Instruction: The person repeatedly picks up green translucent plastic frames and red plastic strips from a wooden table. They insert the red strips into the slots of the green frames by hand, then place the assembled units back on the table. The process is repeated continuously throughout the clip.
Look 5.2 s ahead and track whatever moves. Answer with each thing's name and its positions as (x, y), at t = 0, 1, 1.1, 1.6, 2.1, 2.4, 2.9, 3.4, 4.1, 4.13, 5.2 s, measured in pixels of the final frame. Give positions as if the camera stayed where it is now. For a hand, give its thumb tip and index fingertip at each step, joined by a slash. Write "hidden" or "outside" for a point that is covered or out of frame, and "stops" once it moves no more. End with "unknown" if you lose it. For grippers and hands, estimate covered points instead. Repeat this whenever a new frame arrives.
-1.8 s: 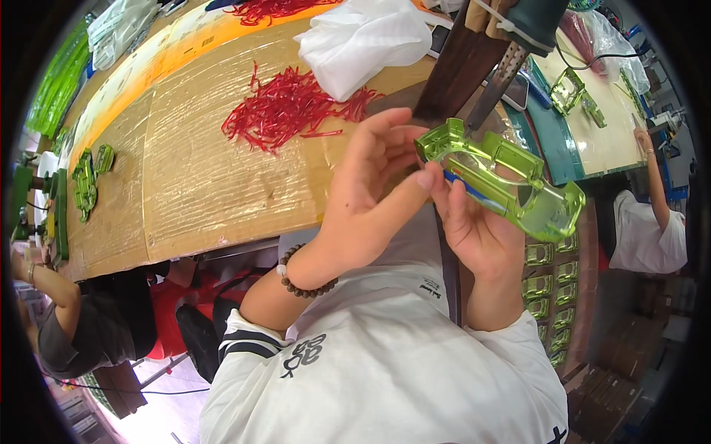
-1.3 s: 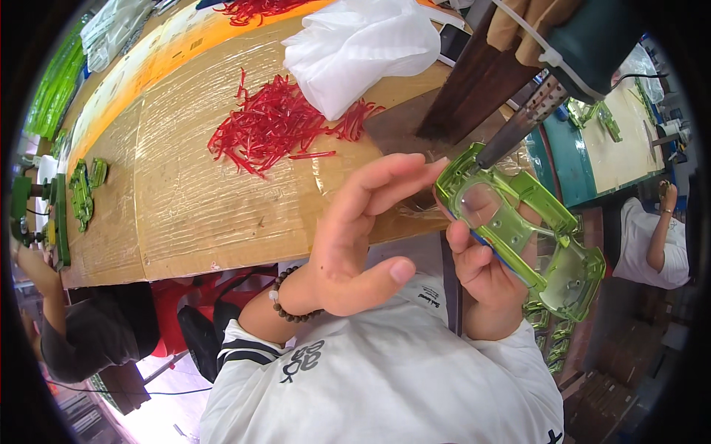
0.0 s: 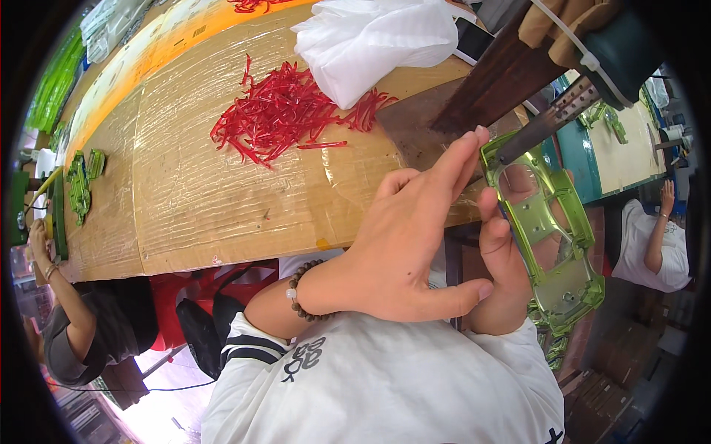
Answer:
green toy car body frame: (542, 228) (582, 118) (575, 85) (591, 98) hidden hidden hidden hidden hidden hidden hidden
green toy car body frame: hidden hidden hidden hidden (72, 177) (72, 177) (82, 202) (260, 268) (302, 290) (303, 290) (402, 282)
red plastic strip: hidden hidden hidden hidden hidden hidden hidden (274, 240) (315, 295) (317, 297) hidden
left hand: (470, 286)/(470, 133) (411, 250)/(366, 126) (420, 246)/(371, 124) (410, 242)/(381, 133) (226, 283)/(222, 253) (132, 103)/(116, 106) (129, 134)/(125, 138) (276, 327)/(248, 270) (315, 342)/(298, 272) (317, 342)/(298, 271) (403, 341)/(388, 292)
right hand: (564, 178)/(520, 147) (589, 100)/(581, 90) (582, 74)/(580, 70) (592, 94)/(597, 88) (660, 177)/(665, 173) (348, 240)/(347, 236) (267, 132)/(273, 129) (289, 235)/(255, 228) (323, 298)/(304, 282) (322, 301)/(308, 281) (404, 325)/(457, 276)

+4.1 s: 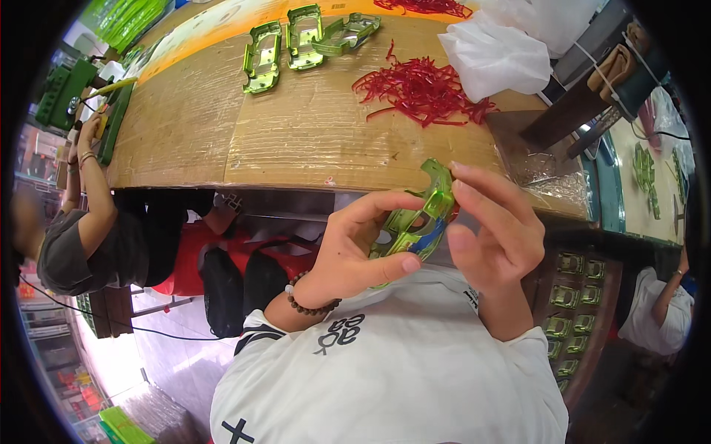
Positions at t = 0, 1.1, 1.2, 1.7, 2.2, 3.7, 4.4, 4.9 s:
green toy car body frame: (414, 222) (491, 244) (500, 240) (574, 215) (583, 210) (589, 200) (589, 206) (590, 206)
left hand: (419, 268)/(419, 202) (482, 288)/(477, 244) (484, 291)/(488, 232) (521, 174)/(517, 139) (510, 213)/(519, 146) (517, 236)/(521, 149) (530, 246)/(541, 144) (532, 250)/(546, 145)
right hand: (446, 220)/(461, 185) (486, 273)/(533, 233) (512, 262)/(542, 224) (573, 192)/(550, 166) (573, 182)/(552, 158) (574, 184)/(555, 160) (584, 179)/(571, 165) (589, 184)/(570, 159)

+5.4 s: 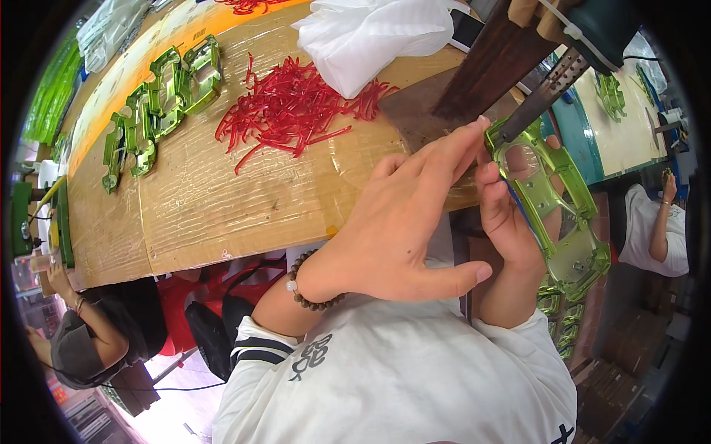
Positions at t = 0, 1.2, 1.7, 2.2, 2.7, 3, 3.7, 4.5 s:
green toy car body frame: (547, 208) (588, 84) (619, 113) hidden hidden hidden hidden hidden
green toy car body frame: (113, 152) (146, 103) (176, 212) (193, 282) (245, 311) (256, 323) (266, 321) (271, 333)
red plastic strip: hidden hidden hidden (344, 157) (381, 256) (341, 270) (345, 264) (350, 262)
left hand: (477, 269)/(473, 122) (150, 106)/(136, 111) (185, 235)/(161, 197) (232, 296)/(212, 236) (317, 304)/(286, 240) (331, 309)/(304, 242) (336, 304)/(315, 239) (331, 313)/(329, 251)
right hand: (551, 147)/(513, 123) (599, 72)/(606, 82) (369, 178)/(351, 161) (369, 203)/(349, 175) (366, 264)/(373, 223) (339, 273)/(341, 220) (351, 272)/(362, 214) (374, 259)/(356, 252)

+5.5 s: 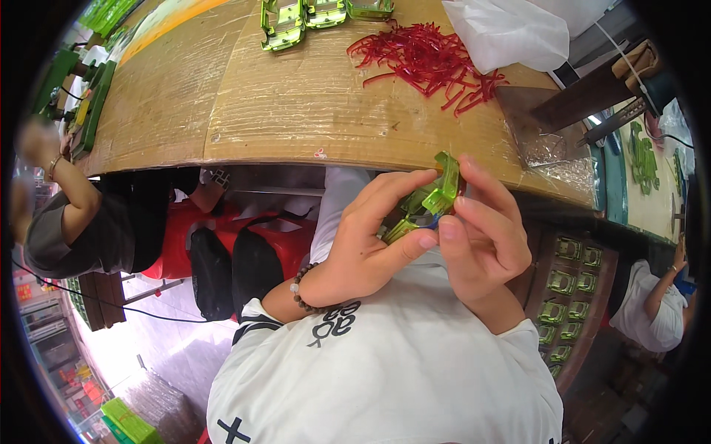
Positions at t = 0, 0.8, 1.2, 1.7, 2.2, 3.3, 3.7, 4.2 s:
green toy car body frame: (424, 201) (423, 204) (430, 198) (567, 220) (578, 209) (579, 214) (583, 216) (587, 218)
left hand: (436, 242)/(428, 176) (431, 256)/(428, 181) (439, 242)/(426, 171) (518, 217)/(517, 142) (523, 209)/(541, 146) (537, 225)/(550, 134) (547, 230)/(560, 129) (544, 238)/(563, 130)
right hand: (437, 223)/(460, 197) (418, 236)/(457, 201) (428, 248)/(472, 189) (579, 192)/(572, 162) (578, 150)/(552, 137) (588, 155)/(560, 136) (597, 156)/(571, 141) (601, 157)/(570, 138)

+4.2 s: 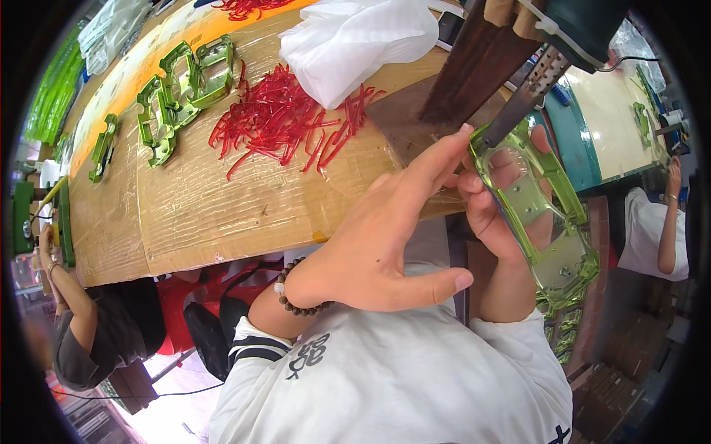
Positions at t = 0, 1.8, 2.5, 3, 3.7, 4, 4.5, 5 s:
green toy car body frame: (534, 213) (602, 107) stops
green toy car body frame: (103, 148) (131, 212) (180, 282) (225, 312) (256, 308) (272, 293) (310, 290) (317, 290)
red plastic strip: hidden hidden hidden hidden (364, 201) (377, 229) (314, 268) (326, 279)
left hand: (458, 277)/(456, 130) (138, 235)/(112, 218) (135, 296)/(149, 230) (218, 316)/(232, 239) (284, 310)/(258, 242) (319, 311)/(272, 236) (356, 309)/(301, 242) (360, 310)/(311, 243)
right hand: (538, 129)/(477, 130) (581, 257)/(573, 253) (370, 179)/(351, 153) (349, 154)/(338, 142) (402, 216)/(372, 191) (392, 239)/(382, 223) (323, 289)/(304, 240) (323, 279)/(311, 251)

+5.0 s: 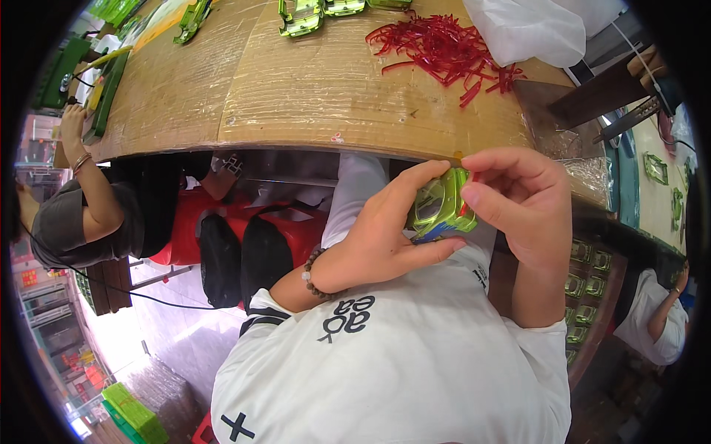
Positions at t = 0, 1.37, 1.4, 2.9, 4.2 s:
green toy car body frame: (441, 205) (439, 202) (439, 201) (449, 246) (469, 225)
red plastic strip: (470, 191) (466, 191) (468, 190) (471, 242) hidden
left hand: (455, 247)/(444, 162) (447, 237)/(437, 157) (447, 237)/(437, 157) (456, 282)/(463, 210) (471, 269)/(466, 180)
right hand: (467, 190)/(465, 160) (466, 202)/(467, 163) (467, 199)/(469, 160) (442, 271)/(465, 238) (482, 249)/(508, 230)

